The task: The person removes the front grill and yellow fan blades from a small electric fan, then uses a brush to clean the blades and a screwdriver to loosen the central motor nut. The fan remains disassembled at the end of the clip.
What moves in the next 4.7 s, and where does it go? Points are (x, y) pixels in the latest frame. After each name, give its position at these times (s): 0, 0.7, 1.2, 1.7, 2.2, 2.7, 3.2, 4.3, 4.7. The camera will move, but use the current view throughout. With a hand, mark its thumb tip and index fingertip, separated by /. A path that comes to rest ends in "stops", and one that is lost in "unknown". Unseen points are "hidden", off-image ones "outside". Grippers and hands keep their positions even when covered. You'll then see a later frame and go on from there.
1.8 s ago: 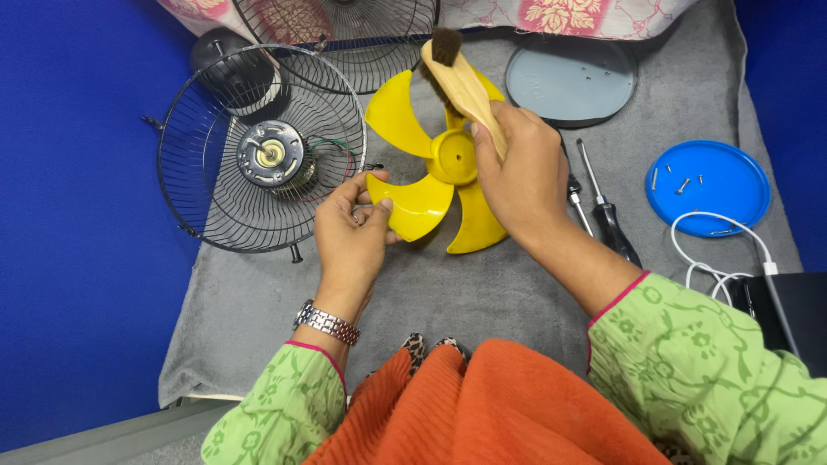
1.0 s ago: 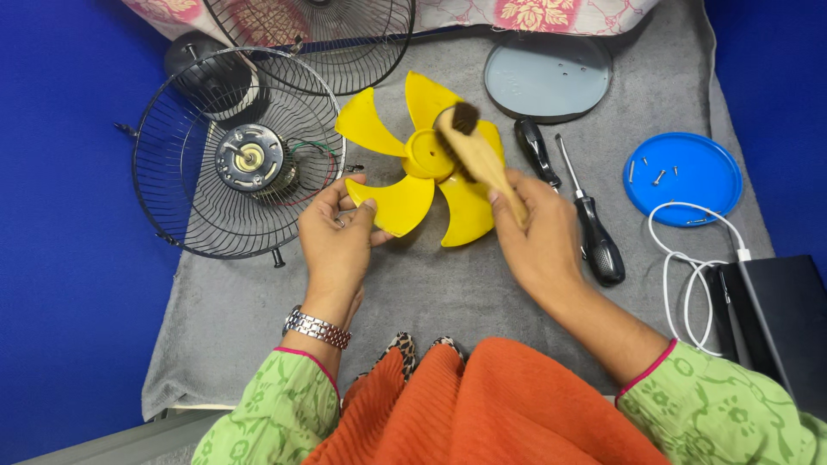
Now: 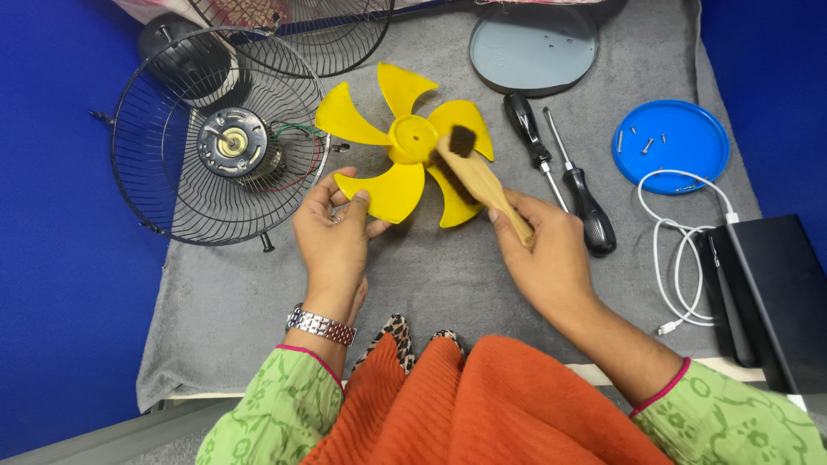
yellow five-blade fan propeller: (412, 138) (410, 134) (415, 127) (410, 113) (478, 70) (448, 82) (430, 95) (425, 108) (437, 111)
wooden brush with brown bristles: (479, 180) (460, 160) (401, 156) (391, 91) outside (611, 48) (589, 45) (432, 63) (411, 32)
left hand: (364, 193)/(355, 169) (359, 183)/(342, 162) (356, 182)/(343, 155) (370, 167)/(358, 129) (393, 162)/(393, 143) (355, 167)/(385, 167) (393, 188)/(412, 169) (388, 195)/(394, 172) (392, 200)/(403, 176)
right hand: (499, 207)/(502, 186) (479, 201)/(479, 177) (433, 188)/(430, 182) (386, 156)/(409, 133) (540, 10)/(550, 21) (575, 70)/(576, 87) (549, 85)/(545, 106) (460, 103)/(468, 99) (444, 67)/(446, 74)

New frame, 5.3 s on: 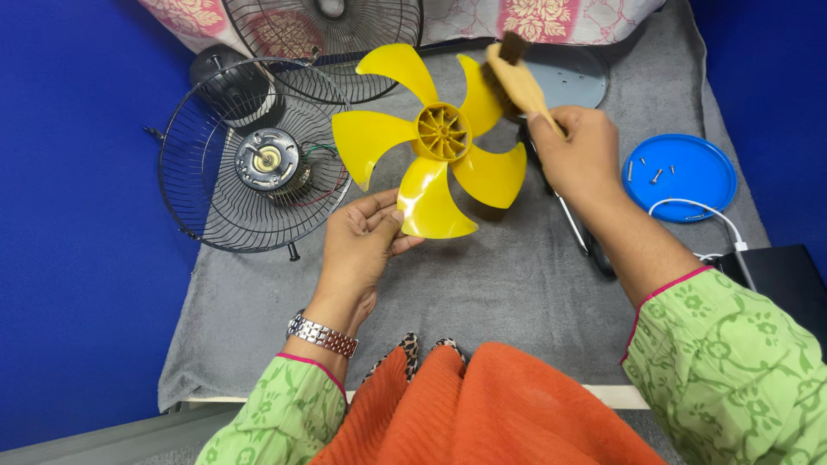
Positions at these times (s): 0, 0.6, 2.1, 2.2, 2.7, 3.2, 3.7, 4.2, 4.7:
yellow five-blade fan propeller: (442, 133) (433, 111) (408, 81) (401, 82) (383, 101) (404, 140) (394, 151) (385, 125) (426, 129)
wooden brush with brown bristles: (522, 88) (520, 129) (433, 161) (414, 179) (403, 116) (374, 119) (400, 143) (403, 110) (518, 62)
left hand: (400, 210)/(408, 192) (397, 198)/(401, 179) (379, 159)/(394, 139) (371, 152)/(388, 136) (369, 164)/(384, 150) (377, 189)/(390, 178) (375, 186)/(390, 180) (371, 153)/(390, 153) (397, 177)/(378, 135)
right hand: (536, 113)/(540, 126) (529, 158)/(529, 174) (449, 197)/(454, 208) (435, 214)/(441, 224) (415, 154)/(426, 176) (395, 153)/(412, 173) (407, 186)/(422, 182) (425, 164)/(435, 143) (492, 134)/(496, 135)

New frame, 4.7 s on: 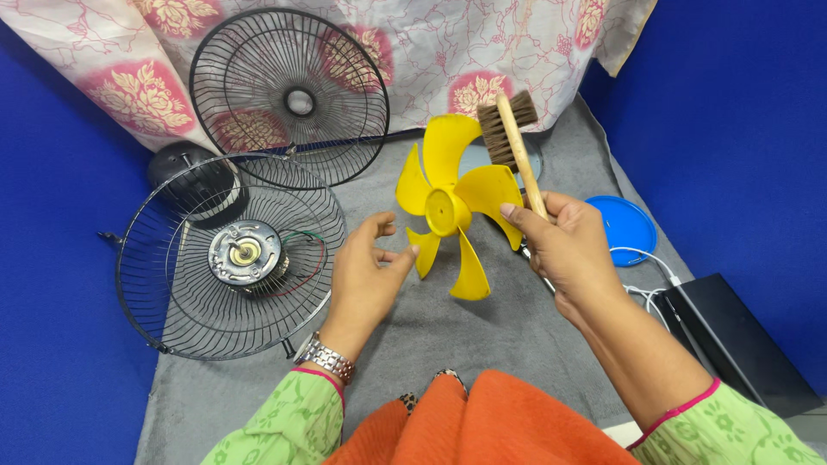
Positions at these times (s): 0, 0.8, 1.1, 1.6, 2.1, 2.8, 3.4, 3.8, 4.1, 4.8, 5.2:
yellow five-blade fan propeller: (446, 211) (445, 212) (446, 213) (450, 216) (462, 209) (395, 188) (407, 202) (407, 202) (406, 201) (407, 205) (412, 204)
wooden brush with brown bristles: (519, 155) (513, 148) (515, 152) (522, 153) (535, 140) (492, 158) (442, 212) (449, 226) (451, 225) (478, 216) (487, 212)
left hand: (414, 253)/(390, 218) (459, 304)/(439, 224) (459, 317)/(434, 227) (442, 304)/(429, 243) (442, 269)/(435, 232) (366, 225)/(387, 228) (370, 232)/(391, 237) stops
right hand: (506, 210)/(505, 210) (497, 193)/(499, 200) (496, 194)/(499, 204) (500, 191)/(508, 201) (535, 157)/(513, 177) (503, 189)/(482, 209) (459, 241)/(453, 258) (463, 254)/(475, 279) (466, 258)/(473, 272) (484, 244)/(489, 235) (497, 243)/(481, 242)

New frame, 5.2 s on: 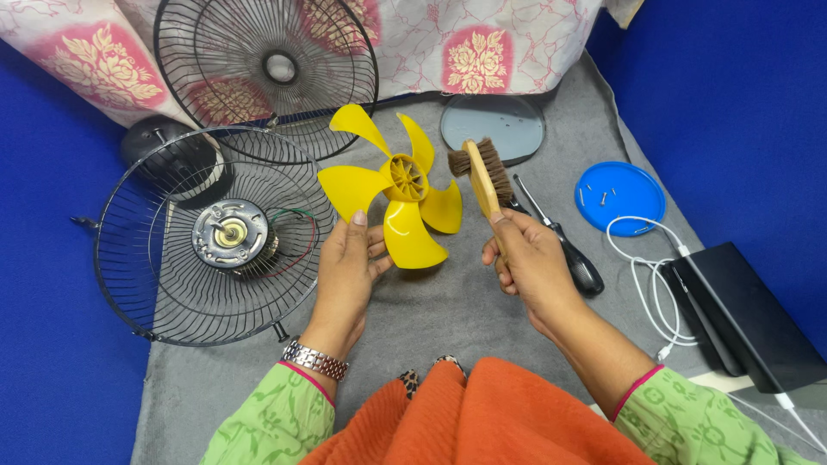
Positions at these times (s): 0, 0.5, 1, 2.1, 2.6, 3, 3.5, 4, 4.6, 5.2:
yellow five-blade fan propeller: (403, 178) (403, 156) (407, 161) (390, 168) (386, 133) (450, 156) (485, 190) (514, 148) (611, 65) (595, 78)
wooden brush with brown bristles: (483, 187) (473, 186) (446, 164) (427, 249) (472, 241) (506, 259) stops
left hand: (358, 215)/(382, 214) (363, 206)/(388, 205) (366, 209)/(391, 211) (347, 207)/(371, 207) (349, 192)/(369, 178) (417, 221)/(417, 187) (492, 282)/(463, 199) (470, 249)/(457, 188) (461, 240)/(455, 190) (476, 235)/(473, 188)
right hand: (495, 219)/(478, 217) (480, 219)/(493, 189) (466, 197)/(479, 160) (451, 278)/(448, 245) (483, 260)/(484, 251) (499, 163)/(469, 169) (529, 203)/(539, 207) (625, 155)/(627, 145) (714, 77)/(710, 64) (684, 97)/(710, 62)

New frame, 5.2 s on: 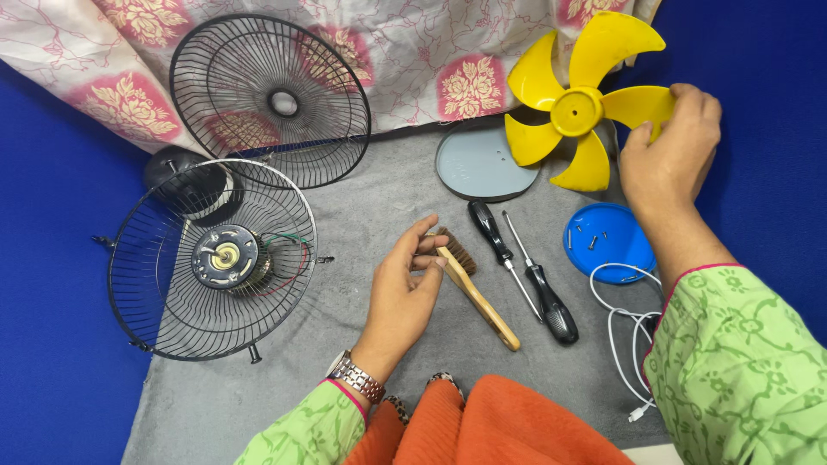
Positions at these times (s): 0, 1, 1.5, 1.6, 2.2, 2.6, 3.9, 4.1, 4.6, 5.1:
yellow five-blade fan propeller: (576, 111) (559, 109) stops
wooden brush with brown bristles: (473, 289) (442, 262) (441, 263) (454, 276) (377, 209) (344, 233) (540, 199) (543, 179) (523, 187) (523, 187)
black wire fan grill with motor: (224, 256) (224, 256) (224, 256) (224, 256) (224, 256) (224, 256) (224, 256) (224, 256) (224, 256) (207, 265)
left hand: (438, 265)/(437, 219) (390, 243)/(395, 253) (374, 261)/(376, 247) (360, 259)/(362, 241) (273, 257)/(217, 226) (185, 287)/(125, 277) (261, 278)/(214, 245) (256, 286)/(208, 253) (215, 304)/(163, 276) (146, 331)/(64, 327)
right hand: (650, 131)/(672, 98) (434, 289)/(437, 257) (452, 282)/(438, 229) (453, 275)/(455, 228) (370, 242)/(370, 203) (316, 251)/(330, 227) (528, 209)/(557, 190) (528, 192)/(551, 183) (444, 194)/(474, 152) (297, 246)/(304, 248)

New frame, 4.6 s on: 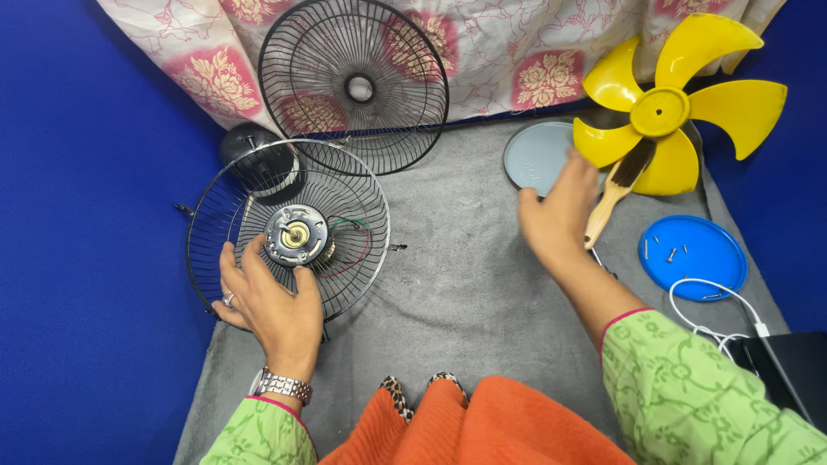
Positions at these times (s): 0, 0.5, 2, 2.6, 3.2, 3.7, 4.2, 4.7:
black wire fan grill with motor: (295, 235) (296, 232) (293, 232) (370, 254) (446, 263) (434, 259) stops
left hand: (302, 270)/(261, 238) (239, 287)/(174, 273) (171, 261)/(257, 239) (253, 271)/(331, 266) (338, 265)/(400, 271) (343, 254)/(319, 215) (354, 275)/(322, 231) (349, 278)/(327, 232)
right hand: (532, 189)/(573, 148) (381, 225)/(384, 228) (361, 220)/(330, 212) (459, 272)/(419, 252) (533, 283)/(494, 265) (530, 221)/(543, 197) (413, 268)/(433, 208) (420, 257)/(423, 230)

